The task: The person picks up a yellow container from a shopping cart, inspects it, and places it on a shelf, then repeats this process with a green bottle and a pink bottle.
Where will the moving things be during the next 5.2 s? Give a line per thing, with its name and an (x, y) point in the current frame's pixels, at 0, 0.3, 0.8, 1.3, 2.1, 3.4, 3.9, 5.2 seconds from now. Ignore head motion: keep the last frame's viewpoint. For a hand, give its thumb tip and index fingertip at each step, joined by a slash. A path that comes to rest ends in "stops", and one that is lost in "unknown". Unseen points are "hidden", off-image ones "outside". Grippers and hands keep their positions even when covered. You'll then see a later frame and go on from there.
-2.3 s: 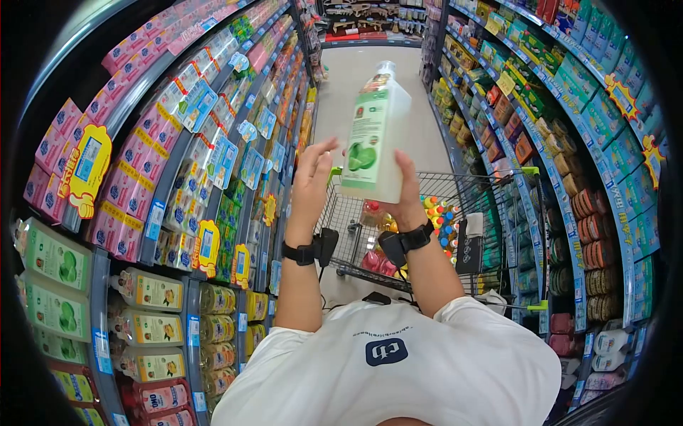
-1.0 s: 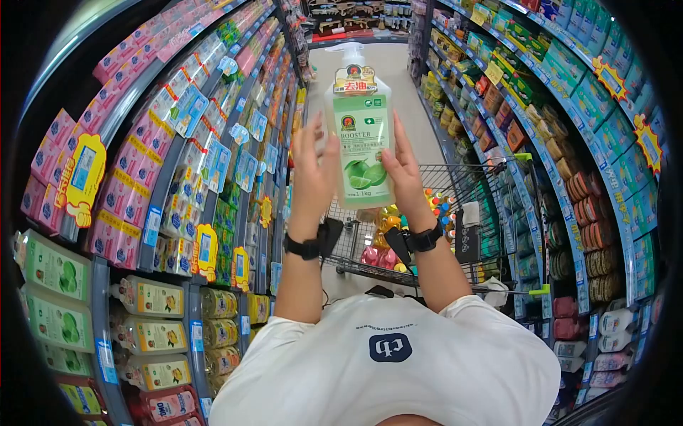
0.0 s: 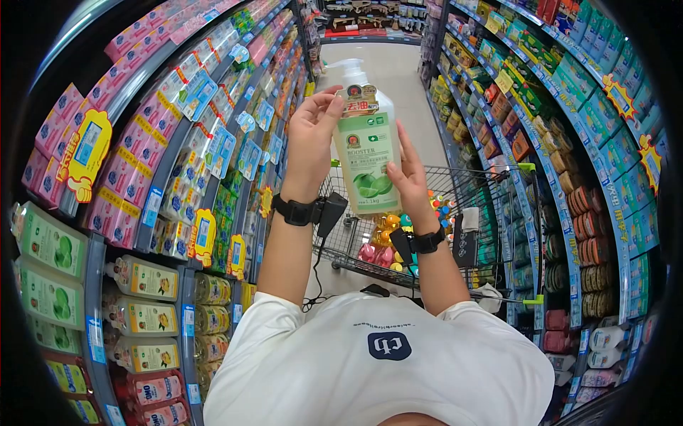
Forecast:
green lime-label pump bottle: (367, 147) (373, 129) (340, 142) (364, 121) (341, 151) (128, 294) hidden hidden
left hand: (337, 99)/(340, 99) (388, 164)/(342, 122) (325, 153)/(356, 142) (346, 152)/(344, 134) (315, 169)/(365, 144) (148, 318)/(115, 319) unknown
right hand: (387, 163)/(398, 123) (380, 158)/(409, 119) (366, 171)/(377, 141) (356, 170)/(396, 129) (368, 176)/(349, 159) (147, 292)/(128, 273) unknown

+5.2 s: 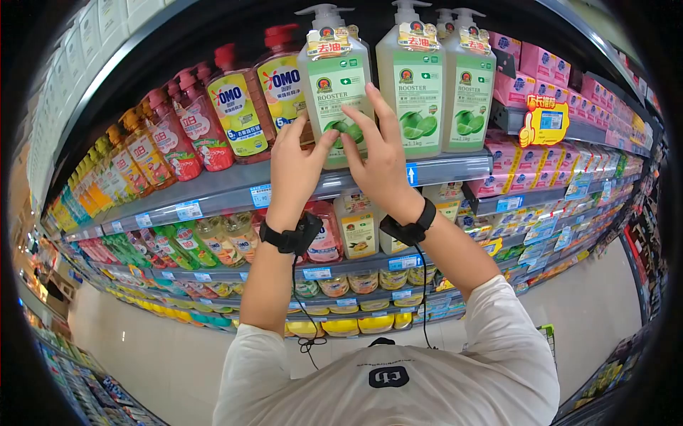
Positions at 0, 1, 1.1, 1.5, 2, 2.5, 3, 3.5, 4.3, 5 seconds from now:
green lime-label pump bottle: (337, 96) (348, 106) stops
pink OMO pump bottle with yellow label: hidden hidden hidden (513, 374) (513, 374) (513, 374) (515, 373) (508, 375) (560, 376) (606, 381)
left hand: (335, 130)/(312, 110) (372, 276)/(373, 272) (387, 287)/(388, 285) (455, 323)/(455, 323) (507, 372)/(505, 371) (514, 377)/(521, 369) (514, 375)/(529, 366) (511, 378)/(520, 372) (576, 360)/(575, 360) (599, 370)/(599, 366)
right hand: (354, 133)/(353, 104) (461, 275)/(457, 268) (483, 303)/(481, 297) (511, 380)/(512, 379) (505, 407)/(506, 406) (512, 393)/(517, 393) (520, 382)/(531, 379) (516, 380)/(522, 376) (557, 379)/(561, 378) (600, 386)/(598, 379)

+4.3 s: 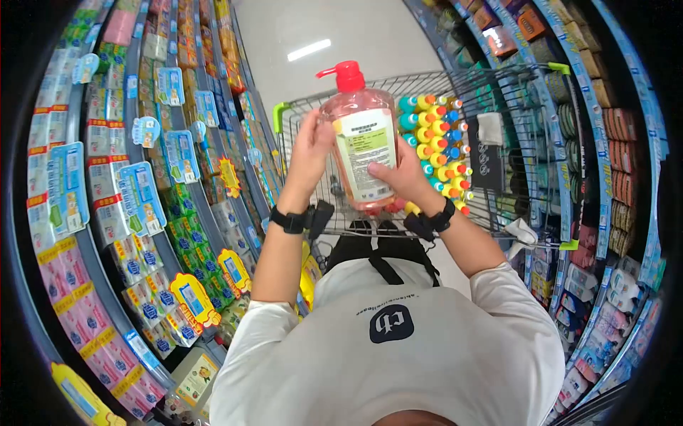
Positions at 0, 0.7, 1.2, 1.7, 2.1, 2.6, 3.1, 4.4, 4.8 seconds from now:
pink OMO pump bottle with yellow label: (363, 144) (455, 175) outside outside outside outside outside outside outside
left hand: (334, 121)/(335, 109) (383, 185)/(369, 112) (293, 260)/(303, 129) (214, 292)/(248, 185) (278, 288)/(226, 211) (273, 300)/(253, 212) (240, 329)/(206, 240) (201, 337)/(166, 284) (244, 400)/(207, 372)
right hand: (367, 167)/(370, 133) (454, 150)/(416, 116) (419, 194)/(364, 116) (313, 241)/(285, 175) (282, 255)/(343, 126) (372, 296)/(292, 234) (394, 277)/(329, 172) (245, 293)/(225, 214) (239, 357)/(212, 324)

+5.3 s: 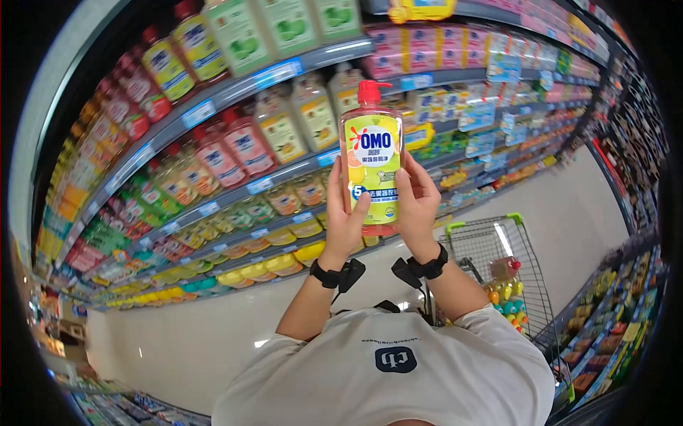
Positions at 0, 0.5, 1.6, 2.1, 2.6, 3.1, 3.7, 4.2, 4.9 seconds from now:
pink OMO pump bottle with yellow label: (374, 165) (209, 184) (185, 55) (189, 56) (183, 61) (196, 52) (199, 53) (199, 53) hidden
left hand: (369, 192)/(342, 158) (207, 211)/(191, 185) (169, 74)/(152, 63) (177, 73)/(159, 62) (180, 86)/(169, 77) (194, 77)/(184, 69) (235, 207)/(236, 205) (297, 232)/(299, 230) (428, 234)/(428, 235)
right hand: (399, 170)/(403, 152) (220, 202)/(233, 157) (183, 72)/(192, 32) (187, 71)/(196, 36) (189, 77)/(181, 51) (205, 68)/(192, 50) (314, 177)/(304, 172) (403, 272)/(407, 264) (483, 288)/(483, 286)

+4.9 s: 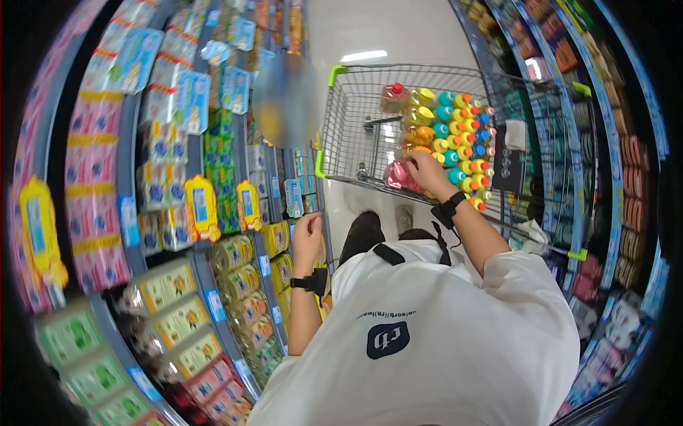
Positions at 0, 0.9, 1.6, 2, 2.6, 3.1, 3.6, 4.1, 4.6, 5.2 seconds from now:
pink OMO pump bottle with yellow label: (394, 98) (394, 98) (391, 107) (389, 107) (396, 82) (351, 25) (309, 20) (304, 21) (296, 27) (327, 25)
left hand: (319, 219)/(319, 217) (382, 108)/(379, 91) (394, 109)/(388, 94) (388, 108)/(381, 94) (362, 62)/(380, 65) (291, 26)/(328, 21) (205, 31)/(237, 7) (212, 47)/(238, 7) (214, 54)/(247, 21) (227, 62)/(264, 30)
right hand: (410, 163)/(408, 160) (404, 102)/(407, 90) (397, 102)/(396, 91) (394, 111)/(403, 85) (407, 70)/(401, 64) (370, 7)/(366, 3) (312, 5)/outside (307, 11)/outside (308, 35)/(323, 1) (281, 71)/(335, 7)

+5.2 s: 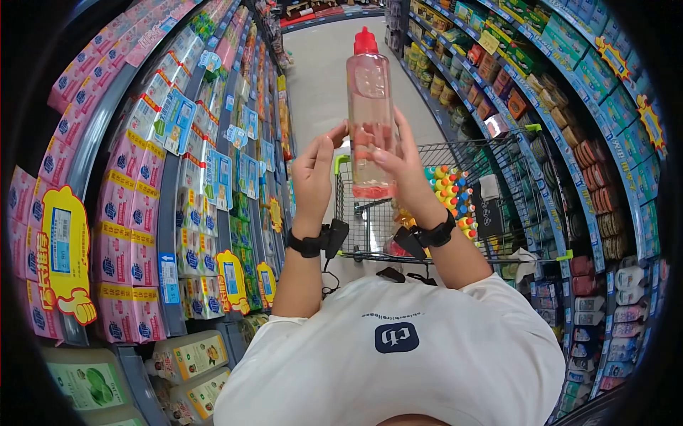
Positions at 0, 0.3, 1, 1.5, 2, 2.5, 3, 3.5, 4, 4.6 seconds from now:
pink OMO pump bottle with yellow label: (371, 122) (370, 129) (379, 130) (369, 136) (337, 162) (275, 300) outside hidden hidden hidden
left hand: (329, 140)/(341, 122) (343, 145)/(361, 128) (343, 140)/(346, 120) (332, 143)/(332, 125) (338, 177)/(311, 161) (303, 312)/(256, 316) outside unknown
right hand: (374, 151)/(385, 111) (388, 160)/(377, 116) (406, 128)/(386, 120) (395, 131)/(375, 123) (361, 160)/(342, 139) (298, 286)/(265, 274) outside unknown

